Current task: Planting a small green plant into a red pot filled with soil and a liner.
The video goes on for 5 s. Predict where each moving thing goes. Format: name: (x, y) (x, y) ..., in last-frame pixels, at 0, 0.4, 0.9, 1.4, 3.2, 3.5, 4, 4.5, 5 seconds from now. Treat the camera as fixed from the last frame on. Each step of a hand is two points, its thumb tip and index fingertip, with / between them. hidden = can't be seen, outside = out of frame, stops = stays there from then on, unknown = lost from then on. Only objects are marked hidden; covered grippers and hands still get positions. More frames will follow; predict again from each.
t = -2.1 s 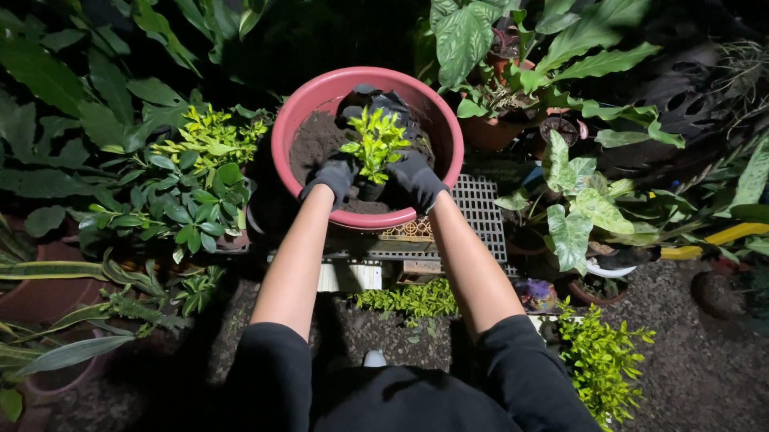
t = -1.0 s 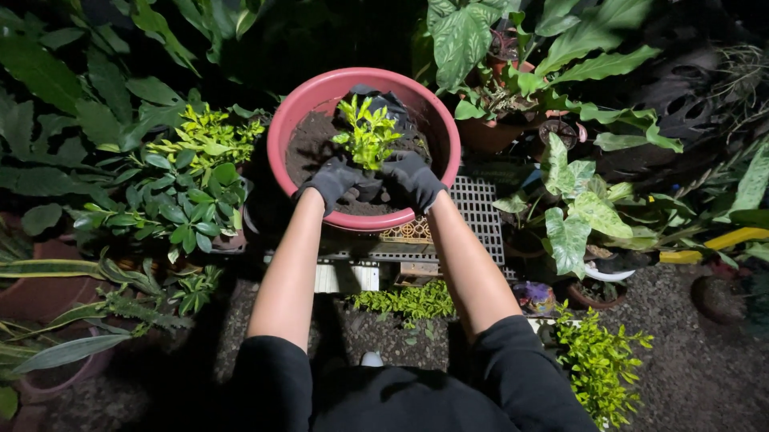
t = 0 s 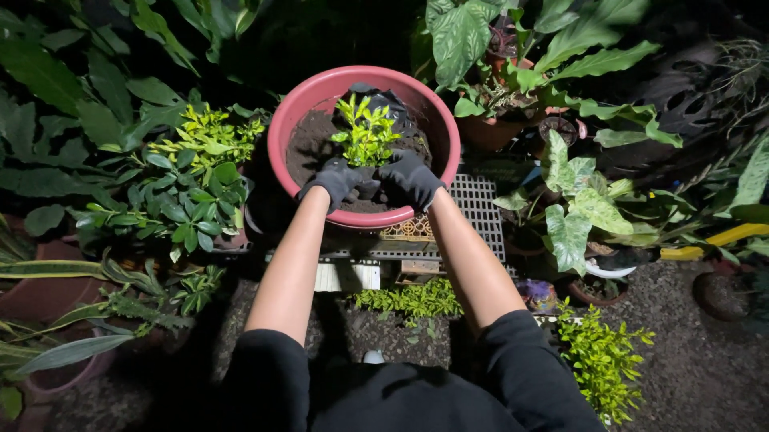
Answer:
small yellow-green plant in a black nursery bag: (365, 142) (368, 149) (370, 147) (371, 154) (368, 147) (371, 144) (366, 150) (361, 154) (369, 165)
left hand: (370, 179)/(366, 173) (372, 179)/(371, 175) (347, 178)/(350, 177) (352, 182)/(351, 171) (366, 183)/(367, 178) (360, 172)/(362, 168) (344, 187)/(346, 173) (356, 184)/(345, 171) (358, 177)/(351, 171)

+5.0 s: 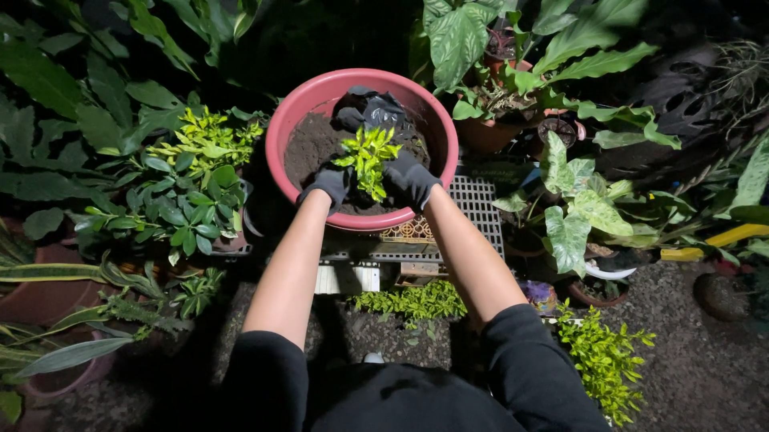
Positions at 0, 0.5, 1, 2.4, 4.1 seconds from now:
small yellow-green plant in a black nursery bag: (368, 164) (366, 156) (379, 139) (367, 129) (374, 164)
left hand: (356, 177)/(350, 171) (357, 184)/(345, 162) (351, 183)/(350, 164) (371, 149)/(359, 154) (353, 140)/(353, 130)
right hand: (381, 164)/(376, 161) (381, 163)/(382, 162) (387, 162)/(387, 161) (393, 158)/(392, 144) (396, 166)/(387, 154)

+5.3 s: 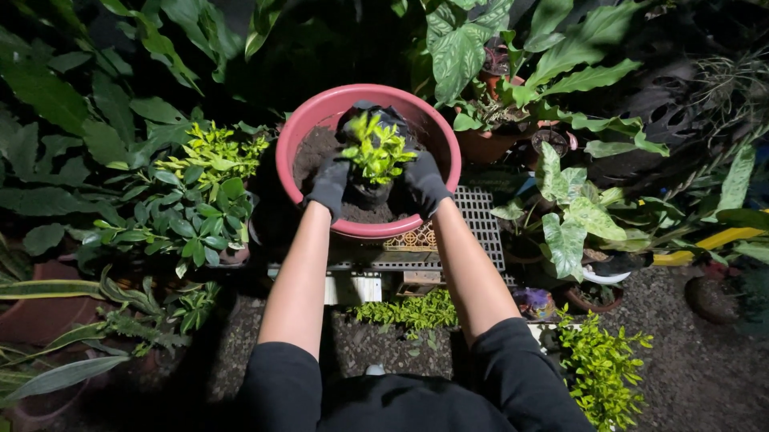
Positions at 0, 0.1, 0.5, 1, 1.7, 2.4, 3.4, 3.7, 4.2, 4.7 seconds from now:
small yellow-green plant in a black nursery bag: (376, 156) (374, 157) (372, 156) (366, 158) (362, 157) (365, 156) (362, 146) (357, 144) (342, 146) (340, 148)
left hand: (349, 175)/(346, 166) (350, 169)/(344, 164) (347, 165)/(343, 168) (340, 181)/(345, 169) (336, 182)/(340, 171) (355, 181)/(354, 184) (360, 171)/(351, 171) (370, 172)/(348, 176) (357, 163)/(348, 168) (356, 162)/(350, 166)
right hand: (399, 161)/(390, 155) (397, 162)/(388, 155) (395, 161)/(389, 158) (386, 172)/(388, 168) (381, 174)/(379, 170) (383, 184)/(373, 176) (384, 171)/(380, 158) (374, 175)/(373, 161) (381, 210)/(385, 206) (369, 168)/(373, 142)

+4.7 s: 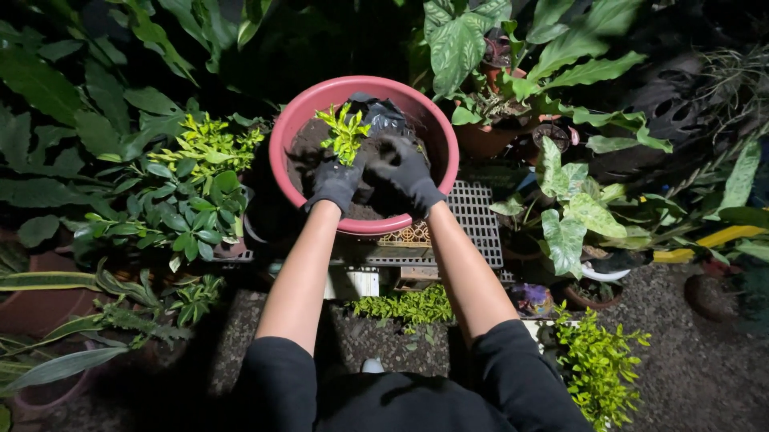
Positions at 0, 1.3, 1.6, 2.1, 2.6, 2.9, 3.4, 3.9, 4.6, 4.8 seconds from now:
small yellow-green plant in a black nursery bag: (345, 140) (361, 141) (367, 143) (359, 139) (359, 141) (366, 146) (357, 143) (352, 154) (363, 146) (360, 146)
left hand: (361, 156)/(355, 159) (378, 156)/(364, 157) (347, 148)/(342, 149) (353, 185)/(346, 173) (352, 166)/(352, 163) (355, 170)/(352, 162) (347, 167)/(343, 168) (354, 169)/(346, 165) (347, 172)/(341, 162) (341, 184)/(336, 170)
right hand: (375, 162)/(379, 135) (381, 165)/(382, 156) (386, 161)/(383, 156) (389, 163)/(382, 157) (375, 170)/(374, 163) (375, 170)/(372, 162) (369, 176)/(362, 165) (375, 172)/(364, 164) (377, 163)/(376, 160) (375, 162)/(377, 162)

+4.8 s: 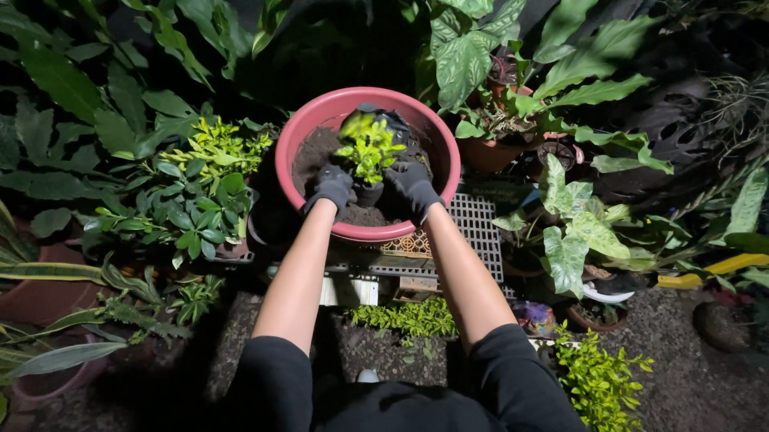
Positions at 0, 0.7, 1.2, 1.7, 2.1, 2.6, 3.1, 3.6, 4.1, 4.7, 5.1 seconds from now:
left hand: (350, 192)/(346, 178) (363, 180)/(362, 179) (364, 181)/(366, 172) (381, 190)/(372, 178) (359, 194)/(356, 184) (352, 197)/(347, 191) (345, 200)/(347, 193) (352, 201)/(348, 192) (348, 193)/(345, 188) (352, 188)/(351, 183) (354, 191)/(352, 185)
right hand: (385, 172)/(386, 172) (377, 179)/(376, 173) (384, 178)/(383, 174) (394, 178)/(395, 180) (397, 172)/(393, 172) (395, 179)/(395, 175) (401, 181)/(392, 168) (402, 174)/(401, 162) (385, 181)/(377, 174) (381, 186)/(382, 177) (390, 177)/(396, 175)

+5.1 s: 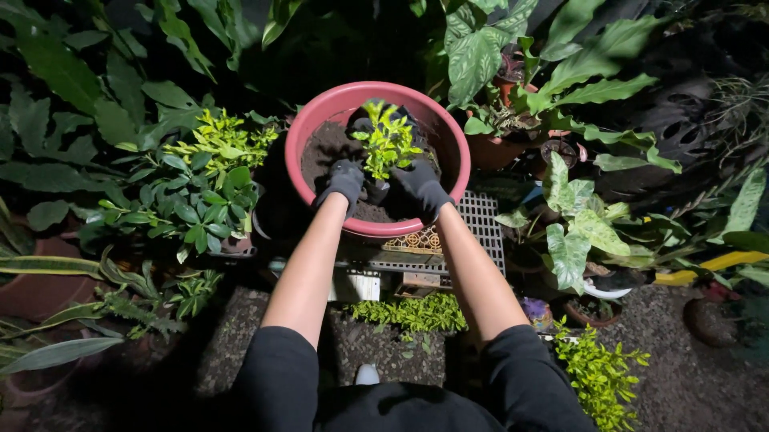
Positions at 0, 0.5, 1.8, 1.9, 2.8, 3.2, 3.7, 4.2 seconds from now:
small yellow-green plant in a black nursery bag: (384, 148) (384, 148) (382, 154) (383, 154) (384, 150) (379, 152) (380, 156) (368, 146)
left hand: (355, 184)/(352, 178) (371, 175)/(371, 177) (371, 183)/(372, 184) (371, 184)/(371, 184) (364, 172)/(365, 167) (350, 188)/(348, 184) (351, 195)/(351, 183) (347, 177)/(346, 169)
right hand: (392, 170)/(398, 168) (388, 169)/(393, 169) (382, 177)/(381, 172) (380, 177)/(382, 172) (394, 170)/(393, 159) (397, 176)/(391, 175) (392, 173)/(387, 168) (392, 162)/(387, 167)

